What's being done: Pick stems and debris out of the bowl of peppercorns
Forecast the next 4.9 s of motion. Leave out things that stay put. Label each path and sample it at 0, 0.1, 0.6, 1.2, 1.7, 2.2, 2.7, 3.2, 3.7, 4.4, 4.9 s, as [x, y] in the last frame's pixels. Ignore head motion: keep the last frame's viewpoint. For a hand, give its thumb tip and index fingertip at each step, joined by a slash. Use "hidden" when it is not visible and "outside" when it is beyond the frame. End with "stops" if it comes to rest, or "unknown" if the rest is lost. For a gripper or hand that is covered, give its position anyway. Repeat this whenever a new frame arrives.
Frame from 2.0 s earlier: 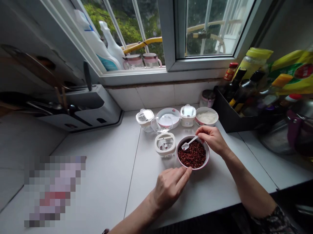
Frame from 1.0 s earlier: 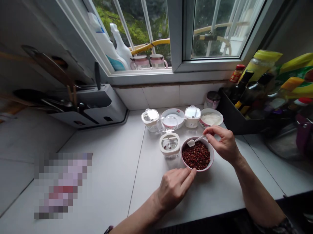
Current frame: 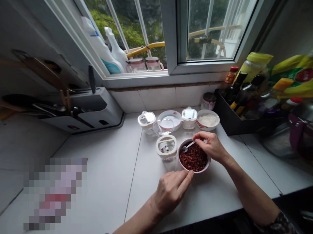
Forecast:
small white plastic spoon: [188, 146] [189, 145] [190, 145] [190, 139] [174, 144] [191, 145] [192, 148] [191, 147] [189, 138] [193, 140] [193, 148]
right hand: [196, 139]/[193, 142] [197, 138]/[193, 142] [198, 137]/[195, 140] [199, 133]/[197, 134] [191, 147]/[180, 146] [200, 138]/[196, 142] [200, 139]/[195, 144] [202, 137]/[197, 141] [199, 132]/[196, 133] [205, 134]/[199, 137] [201, 138]/[196, 143]

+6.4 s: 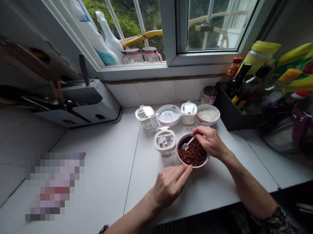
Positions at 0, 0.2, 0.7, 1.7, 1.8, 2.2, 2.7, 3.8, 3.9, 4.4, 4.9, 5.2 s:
small white plastic spoon: [189, 143] [189, 142] [189, 142] [182, 130] [175, 134] [186, 136] [190, 141] [188, 142] [188, 142] [190, 139] [184, 130] [172, 141]
right hand: [198, 133]/[192, 137] [199, 133]/[193, 137] [198, 133]/[193, 137] [194, 129]/[190, 127] [190, 135]/[184, 132] [200, 132]/[192, 134] [198, 133]/[193, 137] [198, 133]/[194, 137] [198, 133]/[193, 137] [200, 131]/[195, 134] [195, 127]/[193, 127] [191, 143]/[178, 145]

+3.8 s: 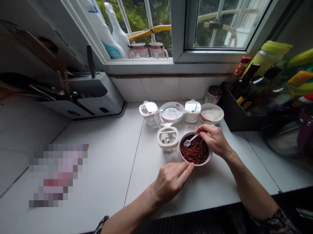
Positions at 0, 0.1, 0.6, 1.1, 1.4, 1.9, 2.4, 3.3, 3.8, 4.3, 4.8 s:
small white plastic spoon: [191, 140] [190, 141] [193, 138] [188, 128] [175, 138] [201, 143] [197, 142] [195, 140] [192, 136] [177, 137] [195, 139]
right hand: [201, 132]/[196, 136] [201, 132]/[196, 136] [203, 130]/[198, 133] [199, 126]/[196, 125] [194, 141]/[182, 142] [207, 132]/[203, 137] [205, 131]/[200, 136] [206, 130]/[201, 134] [203, 128]/[199, 129] [192, 139]/[183, 137] [204, 131]/[199, 134]

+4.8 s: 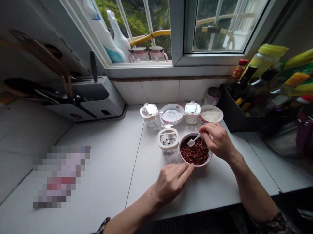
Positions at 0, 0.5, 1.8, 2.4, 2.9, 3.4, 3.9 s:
small white plastic spoon: [195, 140] [192, 142] [174, 139] [192, 143] [192, 141] [191, 142] [193, 139]
right hand: [203, 132]/[198, 135] [201, 133]/[195, 136] [193, 143]/[181, 141] [199, 134]/[195, 138] [201, 132]/[196, 136] [201, 133]/[195, 137] [203, 131]/[197, 134]

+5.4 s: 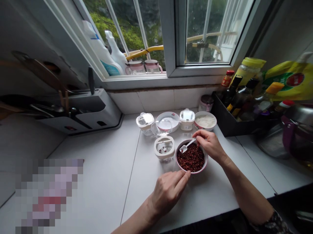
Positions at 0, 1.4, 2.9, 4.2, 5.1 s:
small white plastic spoon: [187, 146] [187, 148] [187, 146] [182, 138] [186, 147]

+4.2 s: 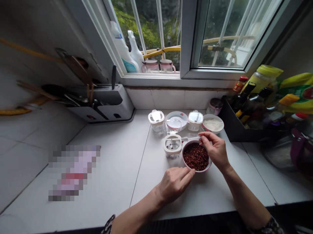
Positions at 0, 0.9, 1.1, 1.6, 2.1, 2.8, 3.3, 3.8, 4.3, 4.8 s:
small white plastic spoon: [190, 138] [192, 147] [192, 147] [193, 148] [192, 148] [193, 146] [188, 140] [187, 142] [191, 152] [192, 149]
right hand: [201, 136]/[198, 135] [201, 140]/[197, 144] [200, 141]/[196, 144] [201, 141]/[196, 144] [201, 141]/[196, 144] [203, 140]/[198, 142] [199, 137]/[196, 136] [201, 140]/[195, 140] [199, 143]/[195, 147] [201, 141]/[197, 145]

